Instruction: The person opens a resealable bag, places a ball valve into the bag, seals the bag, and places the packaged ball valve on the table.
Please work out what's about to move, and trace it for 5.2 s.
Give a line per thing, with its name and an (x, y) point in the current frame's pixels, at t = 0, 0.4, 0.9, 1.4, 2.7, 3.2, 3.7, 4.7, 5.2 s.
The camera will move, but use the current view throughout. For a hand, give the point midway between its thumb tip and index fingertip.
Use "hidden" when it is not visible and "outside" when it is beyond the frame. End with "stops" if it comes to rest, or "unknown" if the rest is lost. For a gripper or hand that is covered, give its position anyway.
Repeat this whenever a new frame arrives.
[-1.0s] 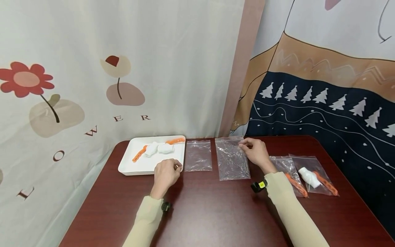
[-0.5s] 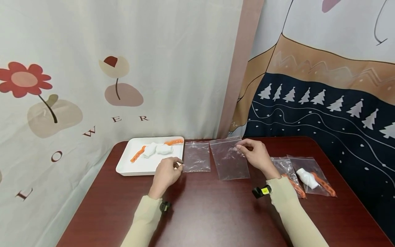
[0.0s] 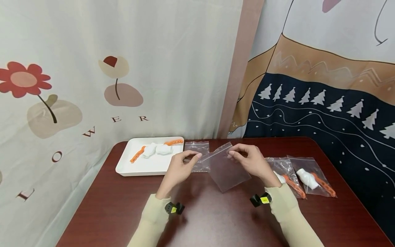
clear resealable plastic bag: (226, 168) (225, 177) (225, 180) (223, 178) (216, 177) (216, 176) (216, 178) (214, 173) (214, 173)
left hand: (196, 156) (207, 163) (208, 171) (209, 174) (212, 174) (210, 172) (207, 177) (188, 177) (191, 178)
right hand: (224, 154) (218, 161) (217, 164) (218, 161) (206, 176) (210, 172) (214, 177) (226, 170) (222, 170)

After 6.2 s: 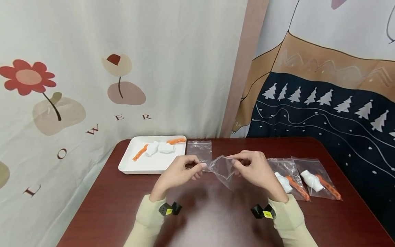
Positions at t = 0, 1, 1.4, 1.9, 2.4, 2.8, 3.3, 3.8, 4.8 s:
clear resealable plastic bag: (222, 171) (230, 170) stops
white ball valve with orange handle: (149, 149) (151, 146) (152, 146) (152, 146) (153, 147) (153, 146) (155, 145) (164, 145) (186, 146)
left hand: (198, 169) (160, 146) (151, 144) (148, 146) (147, 148) (146, 147) (150, 145) (160, 144) (181, 143)

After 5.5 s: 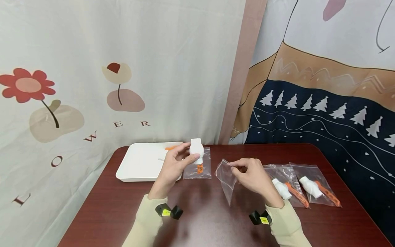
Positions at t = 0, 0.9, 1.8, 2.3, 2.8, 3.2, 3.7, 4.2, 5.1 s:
clear resealable plastic bag: (227, 180) (225, 183) (226, 190) (228, 192) (229, 190) (230, 186) (229, 183) (226, 185) (214, 181)
white ball valve with orange handle: (197, 153) (211, 157) (223, 169) (225, 173) (226, 175) (225, 177) (224, 181) (225, 188) (211, 182)
left hand: (192, 150) (205, 154) (221, 170) (223, 173) (225, 177) (224, 178) (219, 180) (215, 174) (204, 164)
right hand: (226, 168) (222, 169) (221, 173) (222, 172) (223, 170) (224, 168) (225, 167) (221, 170) (217, 187)

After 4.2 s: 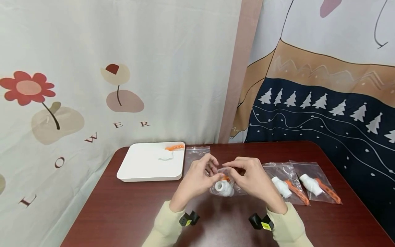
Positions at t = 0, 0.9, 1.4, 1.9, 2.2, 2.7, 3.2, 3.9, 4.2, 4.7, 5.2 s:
clear resealable plastic bag: (225, 184) (213, 180) (215, 182) (222, 184) (222, 184) (222, 182) (223, 179) (223, 178) (223, 179) (220, 178) (218, 184)
white ball valve with orange handle: (224, 187) (210, 181) (216, 183) (224, 185) (225, 186) (226, 182) (229, 179) (229, 178) (228, 178) (224, 177) (221, 184)
left hand: (214, 173) (203, 163) (201, 165) (203, 175) (200, 177) (202, 175) (205, 166) (204, 163) (204, 164) (205, 161) (211, 167)
right hand: (220, 168) (216, 186) (221, 185) (227, 179) (228, 176) (231, 171) (233, 166) (233, 164) (233, 164) (233, 164) (218, 167)

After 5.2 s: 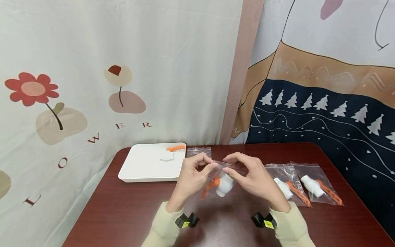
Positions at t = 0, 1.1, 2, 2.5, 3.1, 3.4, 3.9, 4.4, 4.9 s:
clear resealable plastic bag: (218, 184) (219, 187) (220, 184) (219, 183) (217, 182) (217, 180) (215, 180) stops
white ball valve with orange handle: (222, 185) (222, 187) (224, 184) (222, 183) (220, 182) (220, 180) (218, 179) (215, 176) (215, 177)
left hand: (212, 167) (215, 167) (215, 167) (213, 166) (210, 163) (208, 162) (205, 160) (201, 157) (201, 158)
right hand: (219, 167) (218, 171) (219, 171) (218, 171) (220, 170) (221, 170) (223, 169) (227, 167) (228, 168)

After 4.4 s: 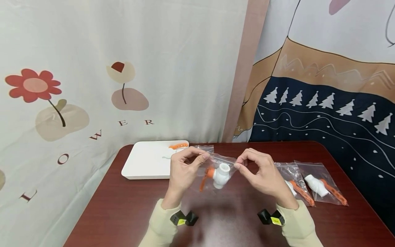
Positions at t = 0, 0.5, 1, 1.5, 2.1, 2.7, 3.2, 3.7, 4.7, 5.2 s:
clear resealable plastic bag: (217, 176) (217, 177) (219, 182) (222, 188) (220, 186) (215, 180) (211, 176) (211, 176) (217, 176) (222, 171)
white ball valve with orange handle: (218, 176) (219, 176) (223, 182) (226, 190) (224, 188) (218, 181) (212, 177) (214, 176) (218, 176) (226, 172)
left hand: (204, 156) (205, 157) (214, 164) (223, 170) (218, 167) (208, 160) (199, 156) (201, 156) (205, 155) (198, 152)
right hand: (230, 167) (231, 167) (225, 169) (222, 172) (223, 173) (225, 171) (228, 170) (227, 167) (216, 172) (224, 165)

